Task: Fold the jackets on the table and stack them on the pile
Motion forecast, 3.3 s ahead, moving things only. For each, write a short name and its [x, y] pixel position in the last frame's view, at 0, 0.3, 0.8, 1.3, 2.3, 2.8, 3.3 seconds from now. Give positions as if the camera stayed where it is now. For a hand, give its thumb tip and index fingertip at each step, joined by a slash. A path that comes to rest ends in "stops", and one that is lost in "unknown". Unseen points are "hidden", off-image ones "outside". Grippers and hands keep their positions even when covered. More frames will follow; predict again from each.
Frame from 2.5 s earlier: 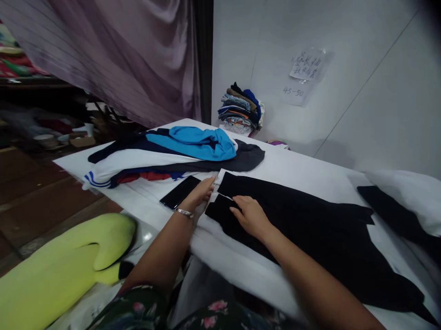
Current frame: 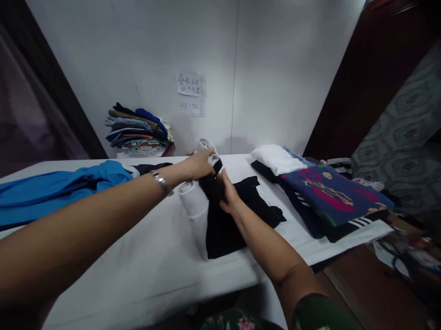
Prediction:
black and white jacket: [224, 215] [239, 217] [242, 213] [245, 212] [243, 215] [217, 215] [217, 217]
left hand: [205, 176]/[208, 156] [266, 172]/[259, 165] [250, 202]/[247, 188] [260, 207]/[256, 195] [221, 189]/[219, 195] [198, 192]/[189, 192] [216, 208]/[211, 195]
right hand: [223, 169]/[203, 173] [263, 173]/[244, 177] [260, 186]/[255, 176] [264, 188]/[261, 177] [261, 190]/[264, 185] [241, 196]/[246, 187] [222, 186]/[225, 175]

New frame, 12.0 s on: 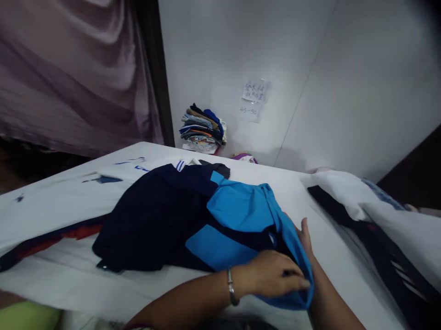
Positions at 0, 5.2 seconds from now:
navy jacket with light blue panels: [203, 225] [271, 196]
left hand: [302, 271]/[303, 274] [289, 83]/[264, 90]
right hand: [300, 216]/[281, 217] [406, 173]/[394, 171]

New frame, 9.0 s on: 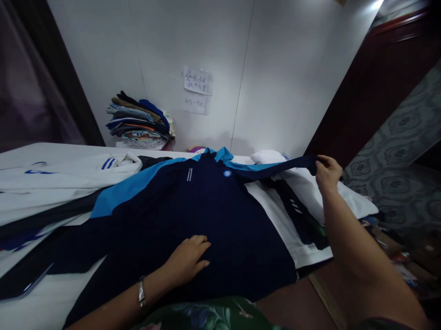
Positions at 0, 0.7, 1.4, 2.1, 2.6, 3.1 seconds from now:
navy jacket with light blue panels: [200, 229] [205, 223] [203, 222] [200, 222] [197, 216] [198, 218]
left hand: [206, 261]/[212, 246] [209, 247]/[213, 235] [144, 197]/[143, 192] unknown
right hand: [317, 161]/[316, 155] [245, 185]/[247, 188] [250, 190]/[252, 188] [198, 206]/[200, 196] stops

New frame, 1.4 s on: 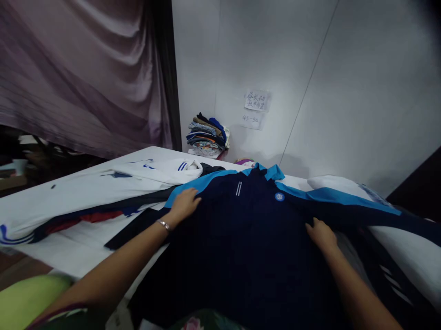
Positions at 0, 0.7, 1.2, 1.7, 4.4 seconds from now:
navy jacket with light blue panels: [245, 243] [241, 241] [240, 233] [240, 235] [263, 247]
right hand: [306, 223]/[308, 221] [242, 222]/[245, 212] [242, 223]/[244, 213] [242, 223]/[245, 213] [313, 224]/[311, 203]

